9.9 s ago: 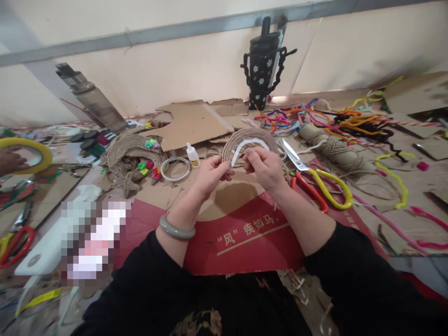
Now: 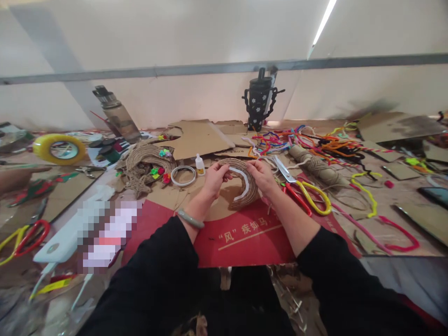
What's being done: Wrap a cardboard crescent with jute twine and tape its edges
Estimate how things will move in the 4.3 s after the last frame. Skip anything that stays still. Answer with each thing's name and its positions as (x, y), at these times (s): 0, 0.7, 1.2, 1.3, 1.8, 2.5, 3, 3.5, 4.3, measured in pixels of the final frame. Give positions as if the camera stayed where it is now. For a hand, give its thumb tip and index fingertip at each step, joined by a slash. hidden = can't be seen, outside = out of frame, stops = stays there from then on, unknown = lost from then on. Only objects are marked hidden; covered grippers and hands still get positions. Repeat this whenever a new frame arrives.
jute-wrapped cardboard crescent: (248, 175) (250, 176) (253, 179) (253, 180) (258, 197) (253, 201) stops
left hand: (231, 163)/(228, 167) (232, 161)/(228, 169) (232, 162)/(230, 170) (231, 164)/(230, 170) (240, 176)/(238, 180) (238, 177)/(235, 178) stops
right hand: (244, 164)/(244, 167) (246, 165)/(247, 168) (247, 166)/(247, 169) (247, 166)/(247, 169) (242, 173)/(242, 175) (239, 174)/(239, 176) stops

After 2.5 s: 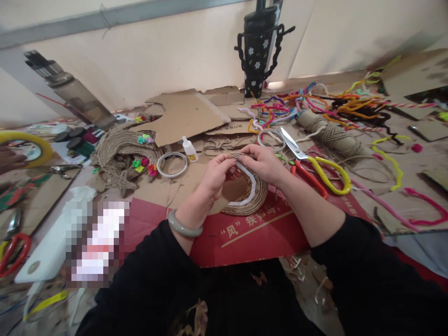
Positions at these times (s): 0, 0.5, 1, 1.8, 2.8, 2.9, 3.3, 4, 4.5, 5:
jute-wrapped cardboard crescent: (258, 189) (259, 187) (258, 187) (258, 188) (262, 193) (262, 193) (261, 195) (253, 197) (256, 196) (219, 145)
left hand: (237, 161)/(234, 163) (237, 160)/(235, 161) (235, 154)/(232, 161) (238, 157)/(234, 161) (245, 165)/(240, 168) (245, 164)/(240, 167) (240, 157)/(235, 167) (243, 162)/(239, 168) (242, 158)/(237, 161) (257, 167)/(251, 168)
right hand: (237, 157)/(238, 159) (237, 158)/(240, 159) (236, 160)/(238, 161) (236, 158)/(238, 161) (241, 158)/(243, 163) (242, 158)/(243, 162) (238, 163)/(237, 164) (240, 160)/(239, 164) (245, 157)/(247, 161) (264, 134)/(270, 132)

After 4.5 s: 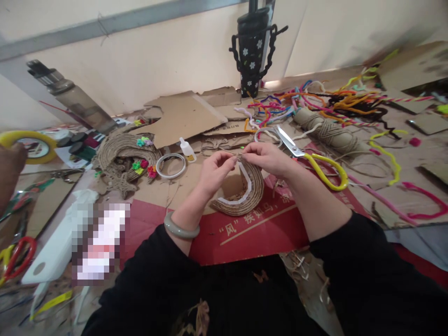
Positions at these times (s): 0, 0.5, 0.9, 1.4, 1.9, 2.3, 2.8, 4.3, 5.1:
jute-wrapped cardboard crescent: (253, 194) (215, 145) (186, 139) (187, 136) (179, 131) (162, 129) (152, 129) (158, 127) (150, 126)
scissors with red and yellow handles: (306, 161) (306, 161) (306, 161) (300, 160) (313, 156) (277, 151) (253, 127) (248, 151) (246, 153)
thin white tape roll: (267, 139) (267, 139) (267, 139) (267, 139) (275, 133) (292, 81) outside (200, 250) (200, 250)
left hand: (238, 157)/(234, 160) (252, 165)/(247, 166) (232, 153)/(231, 153) (234, 154)/(232, 155) (228, 152)/(227, 150) (215, 144)/(214, 140) (210, 141)/(208, 136) (211, 141)/(207, 142) (205, 139)/(202, 140)
right hand: (242, 156)/(244, 160) (259, 133)/(265, 131) (232, 156)/(240, 155) (288, 160)/(290, 158) (307, 161)/(310, 155) (266, 152)/(272, 148) (243, 146)/(242, 130) (246, 165)/(242, 145) (243, 167)/(241, 148)

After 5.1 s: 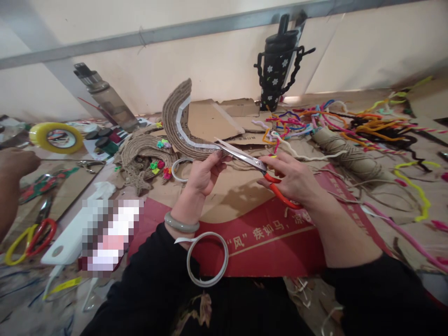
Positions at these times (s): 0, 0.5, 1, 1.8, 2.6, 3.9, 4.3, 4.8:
jute-wrapped cardboard crescent: (176, 133) (177, 133) (171, 132) (156, 131) (218, 147) (246, 166) (243, 168) (240, 167)
scissors with red and yellow handles: (266, 171) (272, 169) (262, 187) (269, 197) stops
thin white tape roll: (207, 259) (207, 259) (207, 259) (228, 199) (231, 195) hidden hidden hidden
left hand: (225, 150)/(222, 150) (225, 150)/(221, 150) (222, 148)/(219, 147) (212, 143)/(209, 143) (248, 165)/(244, 165) (257, 174)/(252, 172) (255, 171)/(249, 171) (249, 173)/(246, 170)
right hand: (258, 180)/(257, 162) (260, 175)/(262, 157) (268, 188)/(260, 180) (232, 191)/(227, 188) (250, 167)/(250, 170) (253, 164)/(259, 177) (253, 167)/(259, 181) (255, 162)/(257, 174)

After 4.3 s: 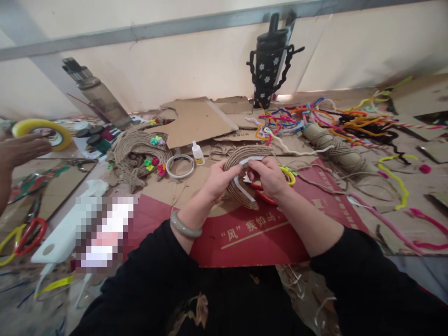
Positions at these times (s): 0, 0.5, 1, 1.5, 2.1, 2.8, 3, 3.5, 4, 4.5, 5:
right hand: (245, 161)/(251, 175) (247, 156)/(249, 168) (246, 159)/(249, 170) (251, 155)/(254, 162) (243, 164)/(244, 164) (246, 163)/(249, 164) (246, 163)/(249, 164) (244, 165)/(246, 169) (246, 163)/(248, 166) (248, 159)/(253, 164) (246, 162)/(249, 165)

